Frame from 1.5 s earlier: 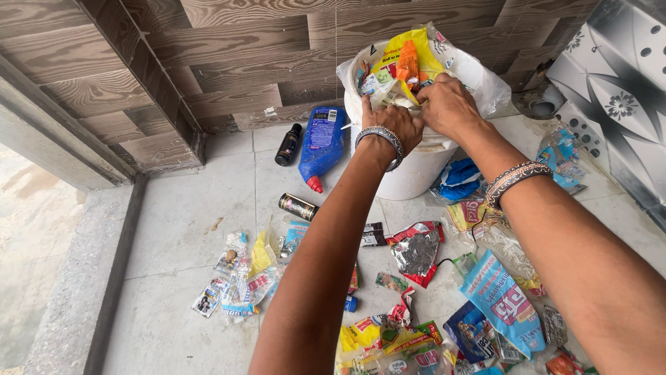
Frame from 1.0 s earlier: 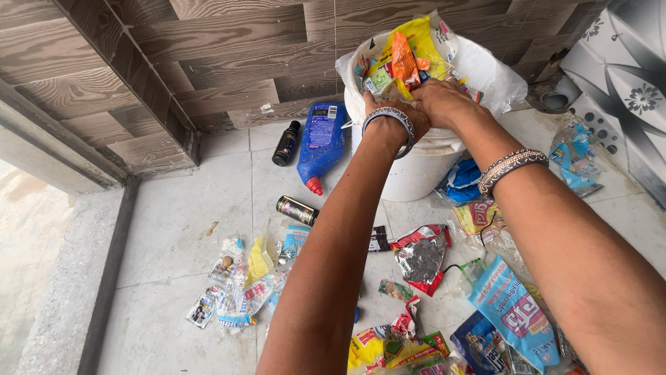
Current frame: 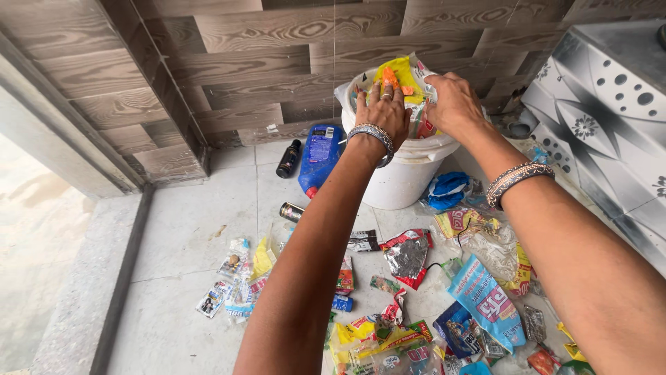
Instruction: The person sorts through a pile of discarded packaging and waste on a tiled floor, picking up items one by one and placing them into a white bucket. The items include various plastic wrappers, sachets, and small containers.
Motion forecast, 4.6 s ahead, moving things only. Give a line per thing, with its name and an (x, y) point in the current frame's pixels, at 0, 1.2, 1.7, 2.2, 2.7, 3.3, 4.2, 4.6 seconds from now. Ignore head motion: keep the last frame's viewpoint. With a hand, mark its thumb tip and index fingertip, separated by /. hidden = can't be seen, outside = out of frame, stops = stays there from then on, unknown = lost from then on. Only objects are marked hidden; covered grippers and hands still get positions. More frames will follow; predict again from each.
bunch of yellow, orange and clear wrappers: (404, 92) (374, 132) stops
left hand: (408, 110)/(395, 87) (403, 85)/(402, 47) (451, 49)/outside (612, 21)/outside outside unknown
right hand: (427, 108)/(428, 78) (411, 65)/(408, 55) outside outside outside unknown

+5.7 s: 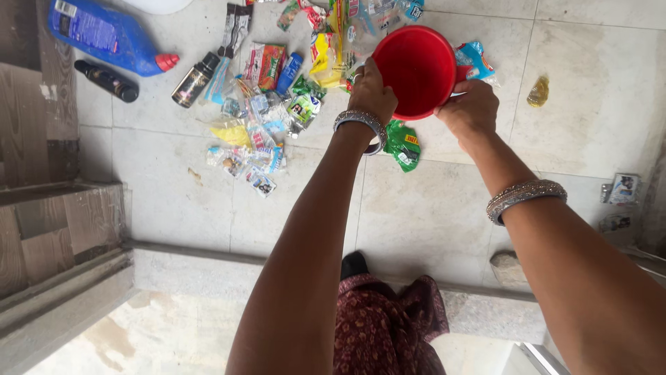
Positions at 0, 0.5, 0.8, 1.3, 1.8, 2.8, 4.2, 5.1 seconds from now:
red plastic mug: (414, 72) (403, 48) (315, 56) (169, 123) (112, 164) (67, 57) stops
green plastic pouch with yellow label: (403, 146) (403, 146) (403, 146) (403, 146) (403, 146) (403, 146) (391, 102) (572, 10)
left hand: (383, 90)/(372, 58) (362, 78)/(341, 37) (280, 97)/(258, 57) (143, 165)/(115, 130) (107, 204)/(69, 184) (222, 148)/(184, 120) (389, 123)/(379, 107) (539, 63)/(527, 23)
right hand: (435, 107)/(452, 92) (435, 97)/(453, 77) (362, 104)/(376, 74) (216, 155)/(219, 135) (151, 180)/(151, 159) (238, 149)/(248, 128) (398, 128)/(415, 105) (557, 91)/(602, 39)

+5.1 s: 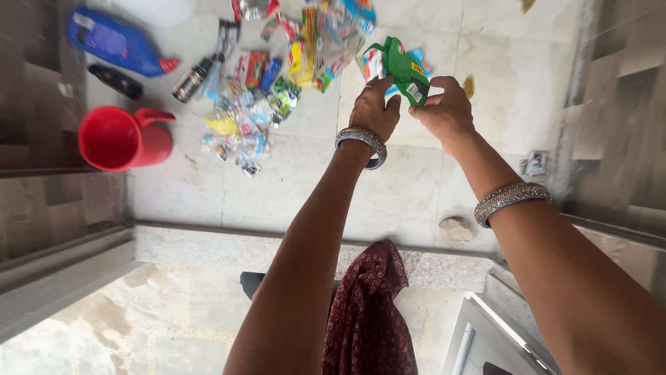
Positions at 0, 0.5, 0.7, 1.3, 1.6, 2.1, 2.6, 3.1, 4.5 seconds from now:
green plastic pouch with yellow label: (404, 71) outside outside outside outside outside outside outside outside
left hand: (396, 97)/(389, 77) (480, 44)/(466, 2) (490, 34)/outside outside outside outside outside outside outside
right hand: (411, 112)/(434, 83) (533, 56)/outside (564, 38)/outside outside outside outside outside outside outside

